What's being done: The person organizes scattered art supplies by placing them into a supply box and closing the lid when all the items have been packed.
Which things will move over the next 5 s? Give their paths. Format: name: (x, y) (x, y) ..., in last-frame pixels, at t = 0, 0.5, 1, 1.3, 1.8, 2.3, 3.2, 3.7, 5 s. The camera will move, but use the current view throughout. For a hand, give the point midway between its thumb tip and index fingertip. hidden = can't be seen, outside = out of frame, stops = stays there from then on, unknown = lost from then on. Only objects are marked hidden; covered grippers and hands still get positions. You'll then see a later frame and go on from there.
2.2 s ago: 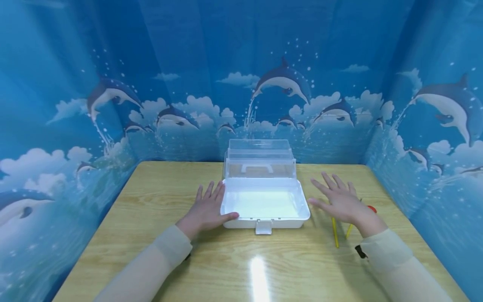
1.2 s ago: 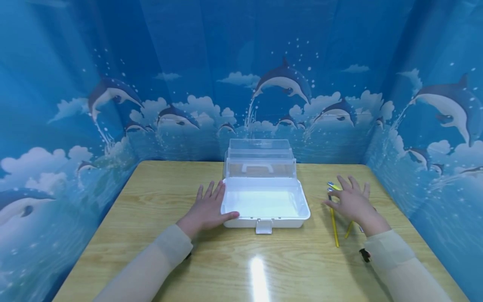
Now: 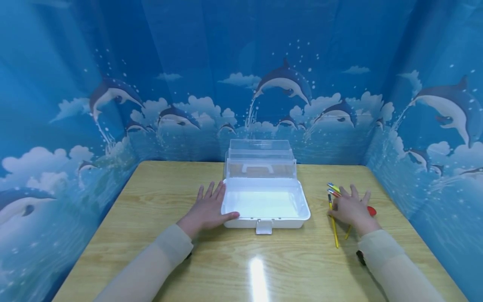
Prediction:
yellow flat paintbrush: (334, 221) (334, 221) (333, 221) (335, 220) (334, 214) (338, 208) (325, 187) (311, 178) (271, 186)
right hand: (332, 216) (330, 211) (329, 209) (328, 210) (328, 206) (332, 199) (324, 182) (313, 175) (273, 184)

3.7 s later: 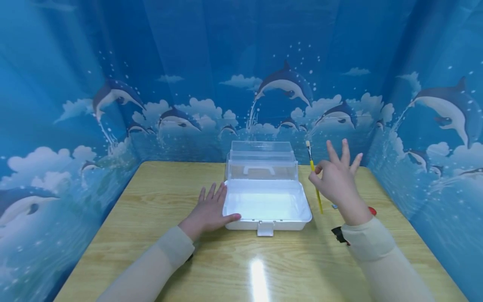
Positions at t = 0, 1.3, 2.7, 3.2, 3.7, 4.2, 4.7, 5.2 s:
yellow flat paintbrush: (315, 179) (275, 187) (265, 209) (268, 211) (267, 214) (271, 218) stops
right hand: (315, 176) (275, 185) (263, 210) (266, 214) (267, 216) (268, 217) (270, 215) (277, 211)

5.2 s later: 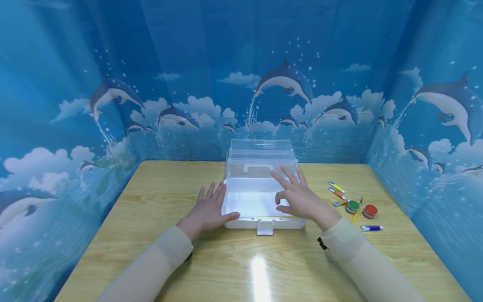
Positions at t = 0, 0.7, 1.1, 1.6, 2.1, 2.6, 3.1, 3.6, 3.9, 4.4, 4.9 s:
thin yellow paintbrush: (356, 215) (356, 215) (356, 215) (356, 215) (356, 215) (356, 215) (356, 215) (356, 215) (356, 215) (345, 219) (348, 221)
right hand: (277, 210) (291, 206) (306, 202) (319, 204) (334, 208) (343, 210) (350, 213) (356, 217) (356, 215) (356, 213) (360, 217)

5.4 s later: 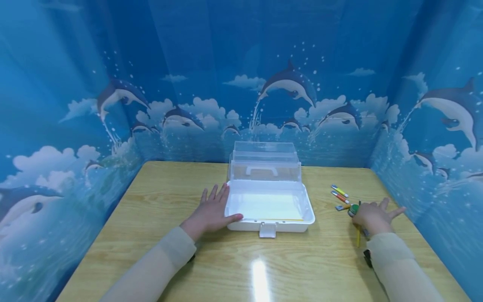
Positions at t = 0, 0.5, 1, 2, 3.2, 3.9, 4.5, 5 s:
thin yellow paintbrush: (359, 223) (364, 220) (368, 201) (340, 174) (293, 177) (281, 194) (278, 202) (278, 208)
right hand: (358, 221) (361, 214) (366, 206) (340, 184) (296, 183) (283, 197) (282, 207) (281, 212)

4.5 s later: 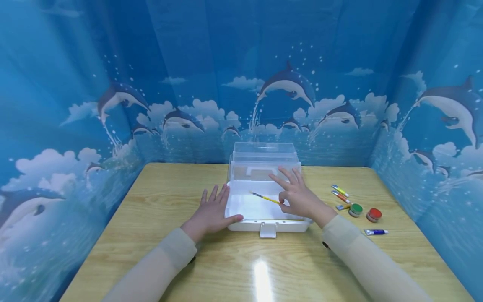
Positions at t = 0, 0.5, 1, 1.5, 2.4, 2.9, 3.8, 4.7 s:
thin yellow paintbrush: (278, 202) (277, 208) (276, 211) stops
right hand: (282, 207) (281, 212) (280, 215) (280, 215) (289, 212) (299, 211) (328, 212) (354, 220)

